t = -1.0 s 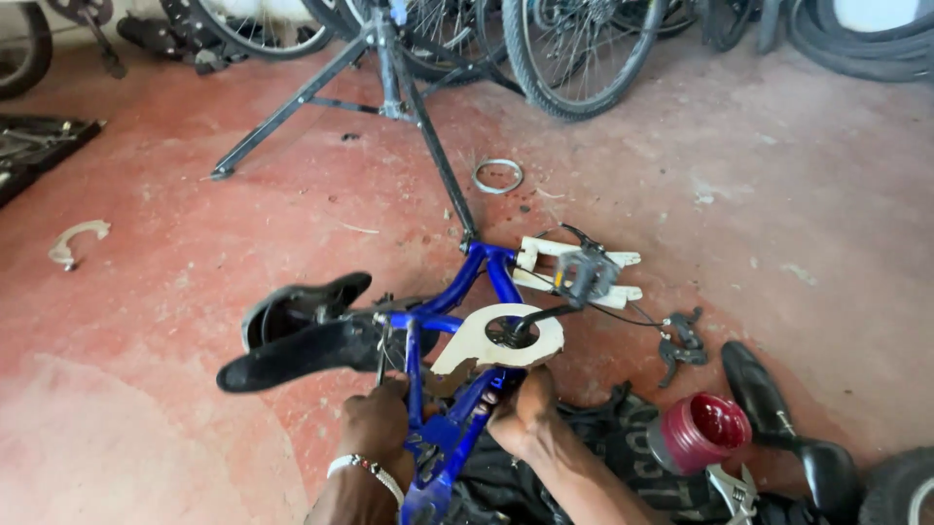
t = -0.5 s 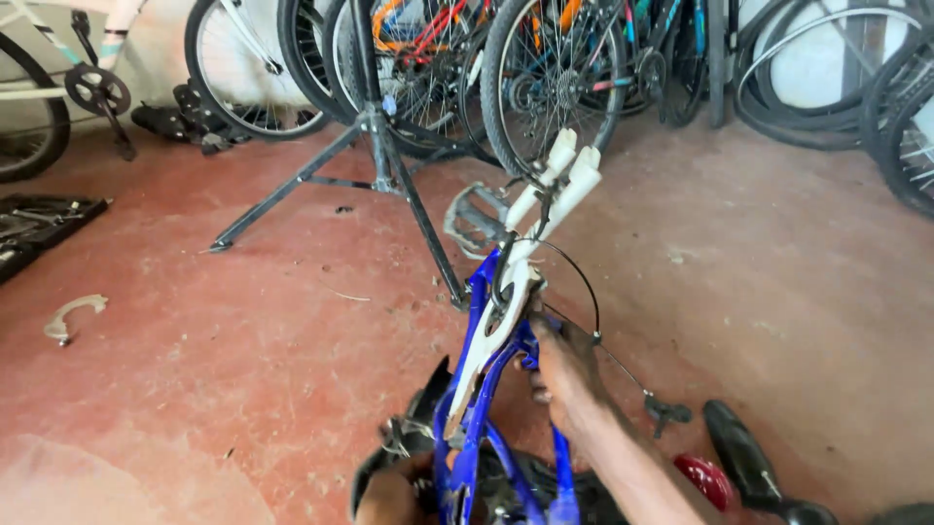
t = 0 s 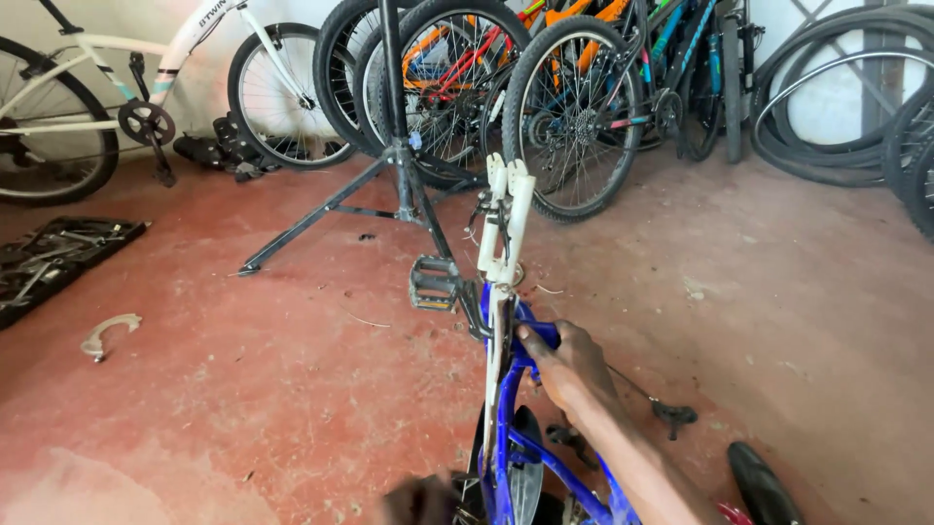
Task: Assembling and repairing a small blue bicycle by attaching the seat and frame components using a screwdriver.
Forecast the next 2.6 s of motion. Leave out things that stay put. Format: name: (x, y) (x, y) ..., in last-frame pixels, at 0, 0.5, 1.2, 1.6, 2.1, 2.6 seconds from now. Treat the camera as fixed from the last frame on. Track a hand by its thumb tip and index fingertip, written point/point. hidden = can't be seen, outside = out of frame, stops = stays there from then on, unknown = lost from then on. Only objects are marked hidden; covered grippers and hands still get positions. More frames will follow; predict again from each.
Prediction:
left hand: (445, 476)/(448, 496) (502, 348)/(492, 358) (482, 301)/(486, 297) (477, 298)/(486, 295) (480, 299)/(485, 294) (481, 294)/(475, 289)
right hand: (525, 336)/(528, 349) (528, 333)/(536, 350) (535, 341)/(553, 346) (530, 342)/(541, 349) (524, 340)/(547, 341) (524, 343)/(548, 338)

